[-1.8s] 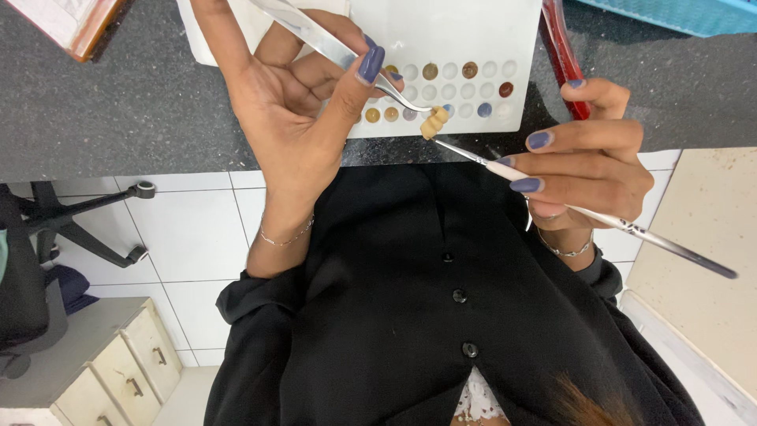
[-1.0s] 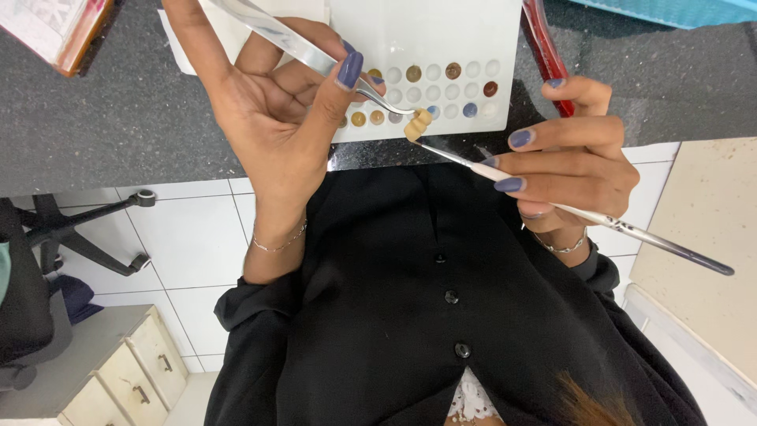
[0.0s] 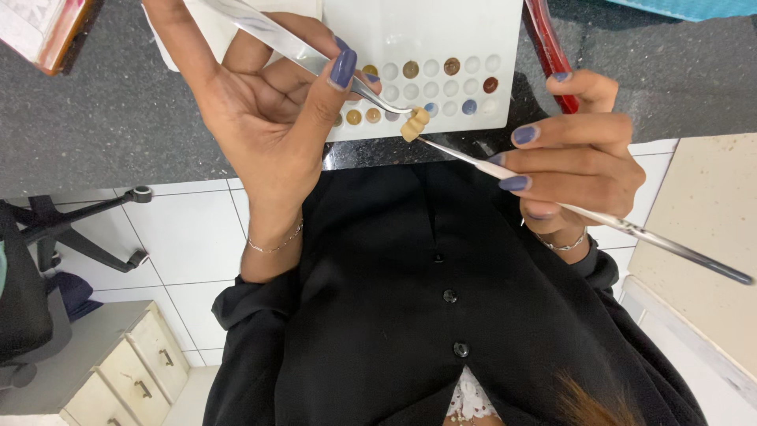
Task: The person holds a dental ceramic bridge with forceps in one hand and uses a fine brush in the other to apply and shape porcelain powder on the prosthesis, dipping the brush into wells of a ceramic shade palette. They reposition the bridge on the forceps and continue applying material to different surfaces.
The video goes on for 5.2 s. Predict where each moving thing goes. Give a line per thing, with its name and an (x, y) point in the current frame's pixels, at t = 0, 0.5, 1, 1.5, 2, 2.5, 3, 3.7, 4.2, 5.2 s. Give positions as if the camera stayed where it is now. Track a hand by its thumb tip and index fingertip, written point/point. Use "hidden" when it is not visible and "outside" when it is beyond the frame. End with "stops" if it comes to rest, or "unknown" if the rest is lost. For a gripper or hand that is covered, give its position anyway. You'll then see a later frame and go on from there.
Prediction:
metal forceps: (300, 52) (297, 51) (301, 48) (300, 42) (302, 46) (301, 48) (299, 48) (296, 46) (298, 43) (279, 58)
ceramic dental bridge: (414, 124) (410, 124) (415, 121) (414, 116) (415, 120) (415, 121) (412, 119) (410, 120) (412, 118) (407, 88)
fine white-handled brush: (580, 211) (574, 205) (578, 203) (581, 199) (584, 202) (576, 199) (579, 194) (582, 194) (583, 192) (616, 160)
left hand: (338, 61)/outside (333, 59)/outside (339, 60)/outside (340, 53)/outside (340, 57)/outside (339, 55)/outside (336, 55)/outside (331, 51)/outside (336, 55)/outside (241, 45)/(162, 13)
right hand: (533, 216)/(521, 181) (530, 214)/(518, 178) (540, 212)/(524, 174) (535, 208)/(522, 168) (540, 209)/(524, 175) (538, 213)/(523, 174) (542, 207)/(526, 171) (544, 202)/(532, 168) (537, 200)/(530, 163) (582, 163)/(574, 126)

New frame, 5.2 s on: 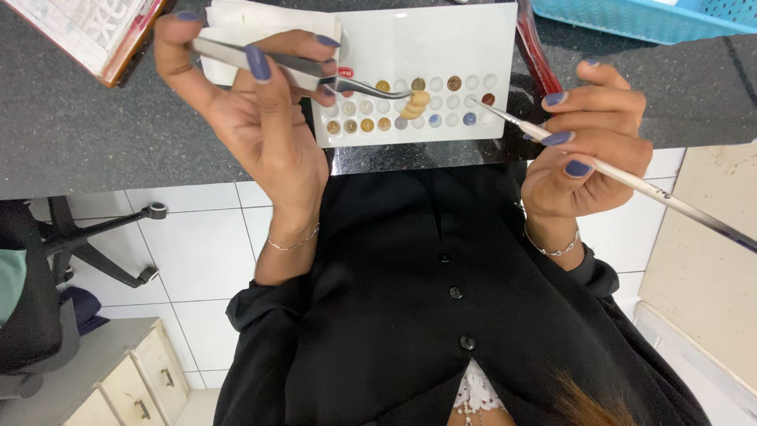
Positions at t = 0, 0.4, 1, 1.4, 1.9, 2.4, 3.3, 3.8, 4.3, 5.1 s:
metal forceps: (302, 78) (314, 134) (337, 182) (282, 152) (295, 120) (295, 123) (431, 195) (428, 180) stops
ceramic dental bridge: (415, 105) (408, 151) (309, 117) (218, 81) (243, 36) (253, 40) (410, 158) (412, 147) (416, 154) (418, 153)
fine white-handled brush: (610, 170) (606, 176) (543, 192) (463, 158) (475, 142) (437, 121) (622, 127) (608, 193) (575, 257) (573, 256)
left hand: (269, 66)/(204, 39) (274, 130)/(247, 133) (340, 197)/(322, 114) (294, 172)/(286, 140) (303, 145)/(296, 111) (305, 145)/(294, 112) (432, 196)/(433, 182) (432, 181)/(429, 171) stops
right hand: (578, 173)/(570, 140) (572, 173)/(561, 140) (478, 162)/(482, 142) (394, 136)/(390, 117) (402, 115)/(396, 100) (397, 101)/(385, 85) (584, 117)/(601, 105) (596, 205)/(583, 172) (550, 262)/(525, 228) (542, 258)/(513, 225)

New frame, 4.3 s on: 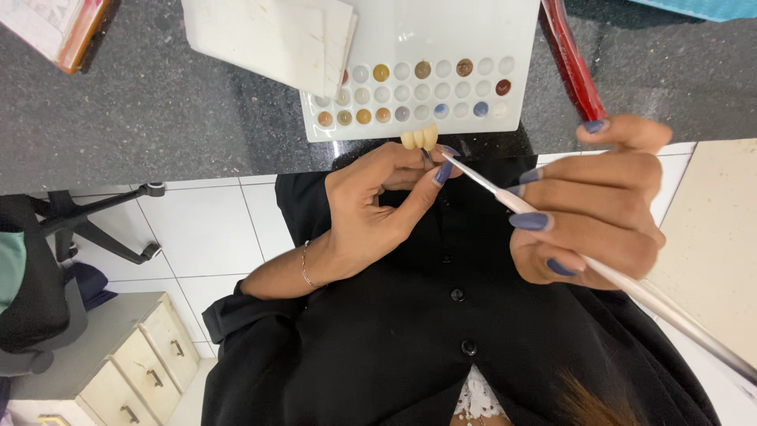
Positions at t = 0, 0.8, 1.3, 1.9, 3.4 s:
right hand: (561, 268)/(535, 226) (552, 263)/(521, 220) (545, 262)/(518, 219) (556, 260)/(524, 214) (554, 261)/(524, 220)

